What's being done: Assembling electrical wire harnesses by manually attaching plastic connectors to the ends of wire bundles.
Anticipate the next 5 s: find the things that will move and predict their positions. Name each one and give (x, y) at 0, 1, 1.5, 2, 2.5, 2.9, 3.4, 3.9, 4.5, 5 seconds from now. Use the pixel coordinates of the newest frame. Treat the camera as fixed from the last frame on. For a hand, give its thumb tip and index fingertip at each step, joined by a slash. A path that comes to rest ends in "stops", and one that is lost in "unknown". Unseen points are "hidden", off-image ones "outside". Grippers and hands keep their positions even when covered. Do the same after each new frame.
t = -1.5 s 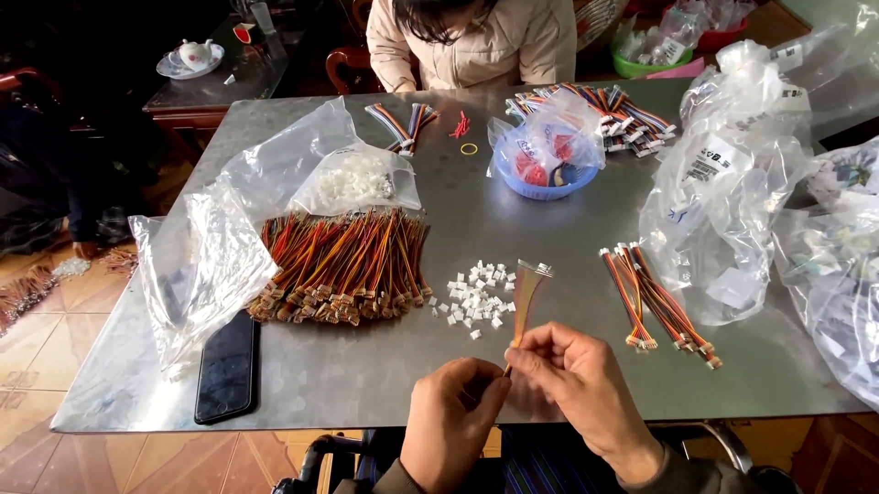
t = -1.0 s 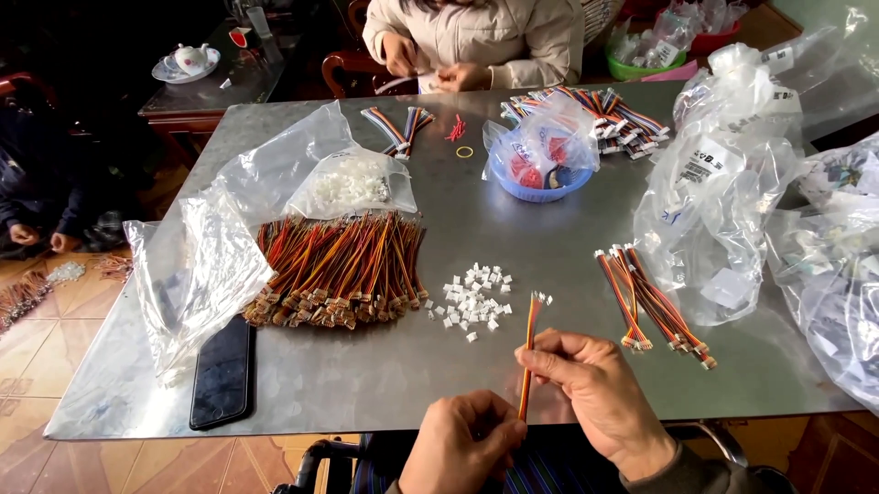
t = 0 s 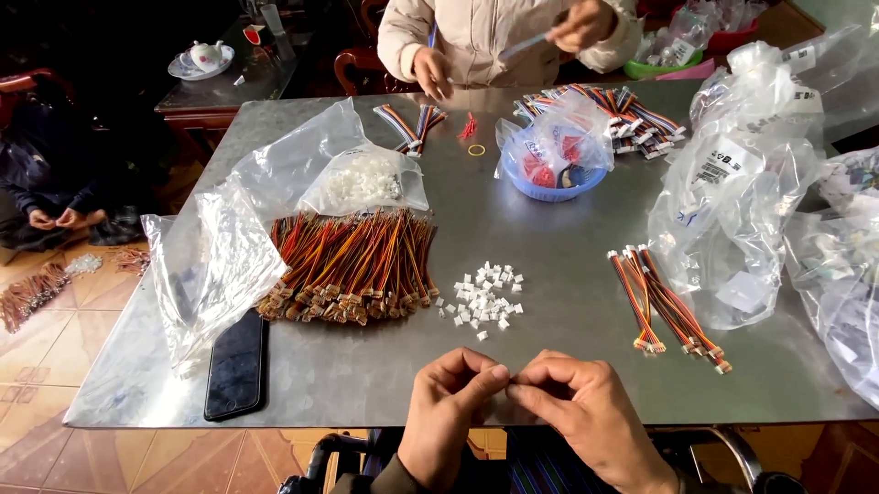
orange-red wire bundle: (510, 384) (523, 365) (495, 370) (497, 371) (509, 372) (504, 373) (495, 373) (491, 372) (485, 368) (506, 377)
left hand: (506, 367)/(497, 384) (500, 355)/(496, 359) (501, 354)/(507, 354) (504, 357)/(511, 360) (502, 363)/(511, 360) (502, 363)/(514, 360) (503, 361)/(511, 359) (497, 363)/(510, 362) (496, 357)/(501, 360) (488, 354)/(492, 350)
right hand: (509, 389)/(516, 407) (532, 364)/(524, 379) (521, 365)/(520, 388) (521, 367)/(521, 384) (528, 366)/(535, 391) (524, 368)/(529, 391) (518, 362)/(523, 386) (514, 364)/(522, 389) (508, 364)/(515, 382) (534, 384)/(544, 400)

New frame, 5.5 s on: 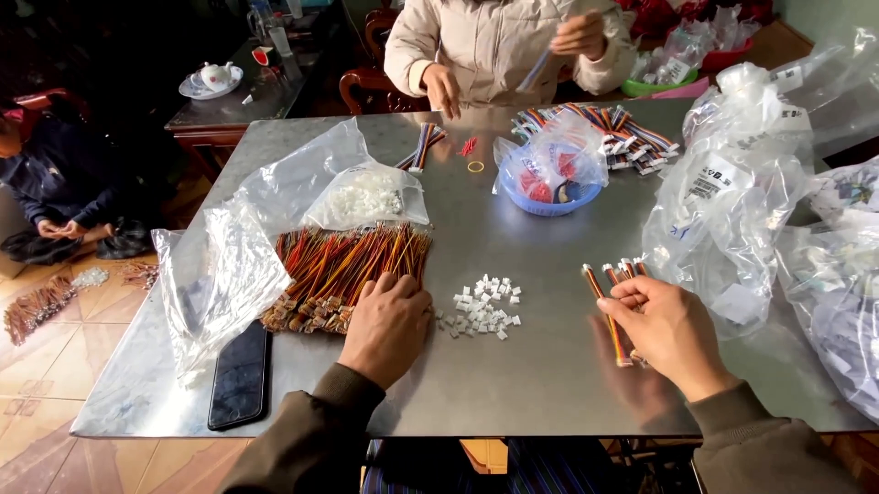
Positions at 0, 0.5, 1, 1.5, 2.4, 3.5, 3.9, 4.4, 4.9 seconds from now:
orange-red wire bundle: hidden hidden (430, 313) (498, 333) (529, 446) (581, 395) (568, 392) (508, 372) (506, 374)
left hand: (427, 308)/(422, 314) (385, 306)/(383, 293) (435, 367)/(421, 343) (496, 394)/(477, 357) (521, 385)/(513, 388) (503, 336)/(503, 337) (491, 363)/(498, 366) stops
right hand: (602, 304)/(610, 308) (589, 316)/(594, 322) (495, 376)/(494, 378) (488, 387)/(489, 394) (506, 395)/(522, 415) (543, 364)/(543, 377) (535, 368)/(538, 384) (510, 374)/(510, 390) (511, 375)/(513, 391)

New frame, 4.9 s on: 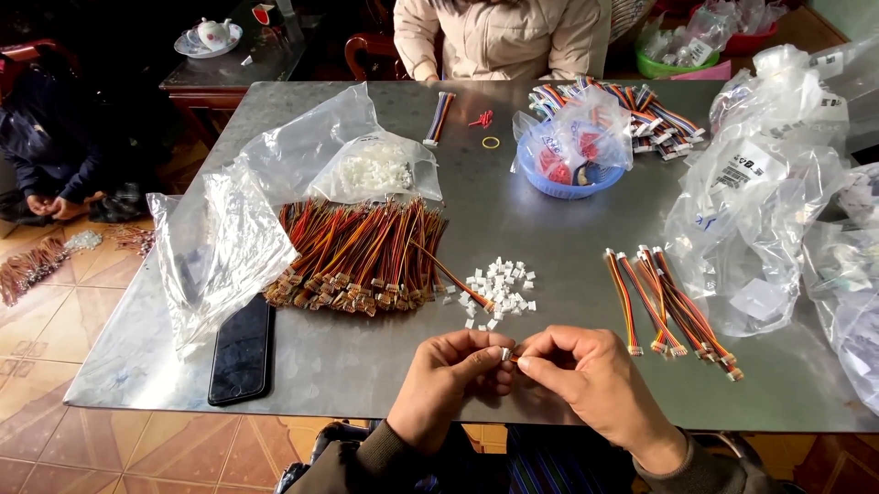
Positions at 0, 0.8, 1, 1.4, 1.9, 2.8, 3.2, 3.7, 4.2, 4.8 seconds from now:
orange-red wire bundle: (516, 358) (528, 362) (526, 360) (520, 358) (513, 358) (514, 357) (510, 356) (523, 356) (643, 304) (631, 297)
orange-red wire bundle: (450, 276) (450, 276) (450, 276) (450, 276) (450, 276) (450, 276) (450, 276) (450, 276) (471, 288) (474, 284)
small white plastic connector: (505, 354) (514, 360) (512, 360) (511, 356) (508, 355) (509, 353) (506, 353) (508, 353) (612, 243) (596, 260)
left hand: (502, 350)/(510, 350) (507, 360)/(515, 357) (507, 357)/(515, 358) (508, 353)/(513, 355) (506, 352)/(512, 355) (501, 351)/(512, 350) (503, 350)/(509, 354) (505, 349)/(510, 357) (426, 270)/(456, 261) (452, 282)/(457, 275)
right hand: (522, 360)/(523, 375) (530, 367)/(534, 387) (526, 358)/(535, 381) (524, 355)/(530, 376) (524, 357)/(521, 366) (517, 356)/(520, 375) (512, 358)/(514, 379) (513, 358)/(517, 379) (614, 275)/(604, 251) (552, 310)/(541, 314)

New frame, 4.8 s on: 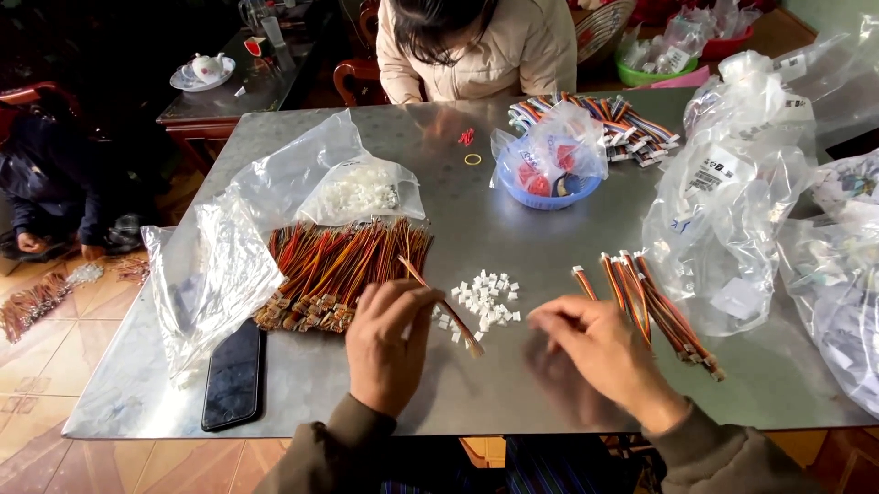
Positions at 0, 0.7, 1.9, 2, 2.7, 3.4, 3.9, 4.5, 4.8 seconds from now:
orange-red wire bundle: (442, 303) (506, 328) (499, 384) (500, 382) (518, 364) (508, 368) (506, 365) (510, 367) (513, 374)
left hand: (433, 300)/(439, 293) (514, 398)/(508, 411) (497, 371)/(485, 392) (497, 369)/(486, 390) (486, 364)/(479, 367) (491, 358)/(501, 350) (491, 359)/(502, 353) (495, 364)/(503, 363) (497, 373)/(508, 366)
right hand: (536, 322)/(526, 326) (500, 372)/(502, 381) (502, 388)/(501, 401) (500, 385)/(500, 400) (523, 368)/(527, 386) (512, 370)/(515, 387) (511, 370)/(516, 388) (517, 371)/(528, 391) (517, 378)/(528, 398)

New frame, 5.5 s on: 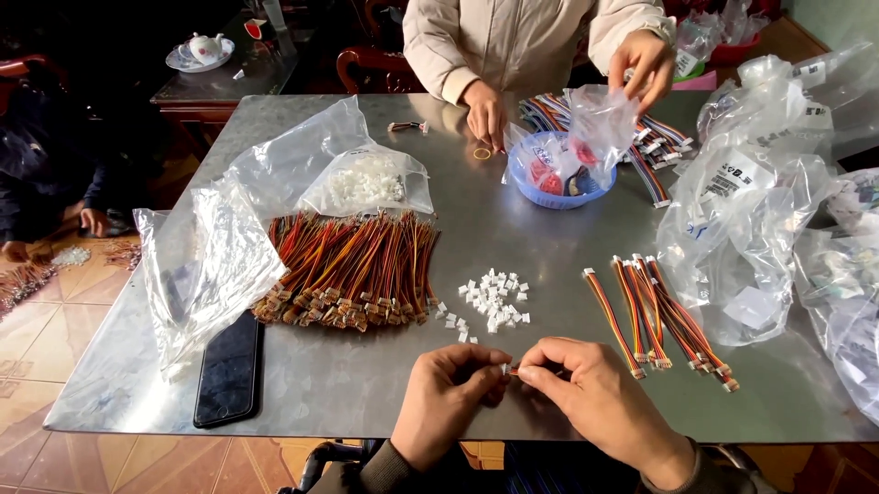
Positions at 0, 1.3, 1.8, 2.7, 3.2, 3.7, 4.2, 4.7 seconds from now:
orange-red wire bundle: (516, 370) (510, 364) (507, 366) (592, 330) (643, 309) stops
orange-red wire bundle: hidden hidden hidden hidden (541, 340) (517, 335) (539, 345) (540, 419)
left hand: (502, 365)/(509, 367) (500, 354)/(504, 372) (494, 363)/(492, 367) (392, 262)/(388, 285) (522, 401)/(524, 406) (515, 390)/(513, 400) (521, 414)/(519, 425) (523, 408)/(510, 394)
right hand: (521, 368)/(529, 391) (511, 368)/(517, 390) (506, 375)/(503, 389) (591, 324)/(606, 297) (524, 355)/(535, 378) (507, 386)/(508, 395) (524, 371)/(530, 384) (525, 385)/(536, 399)

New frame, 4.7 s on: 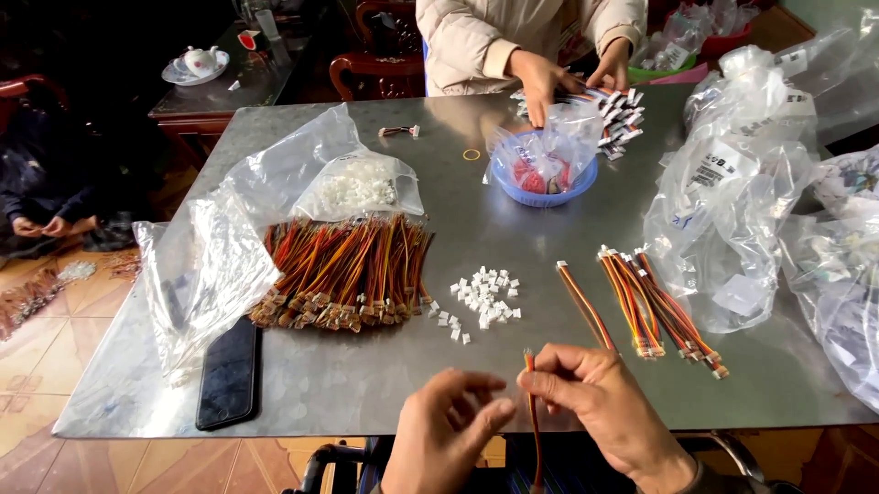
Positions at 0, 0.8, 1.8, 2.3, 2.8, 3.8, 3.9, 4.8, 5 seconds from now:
orange-red wire bundle: (534, 416) (509, 391) (561, 391) (525, 366) (511, 369) stops
left hand: (515, 405)/(504, 392) (504, 375)/(497, 392) (478, 365)/(470, 371) (495, 364)/(495, 369) (492, 356)/(501, 361) (494, 371)/(508, 366) stops
right hand: (518, 382)/(529, 396) (511, 398)/(517, 411) (530, 371)/(541, 391) (530, 366)/(532, 386) (513, 373)/(517, 392) (515, 374)/(524, 396) (516, 373)/(525, 397) (514, 375)/(520, 398) (514, 380)/(517, 397)

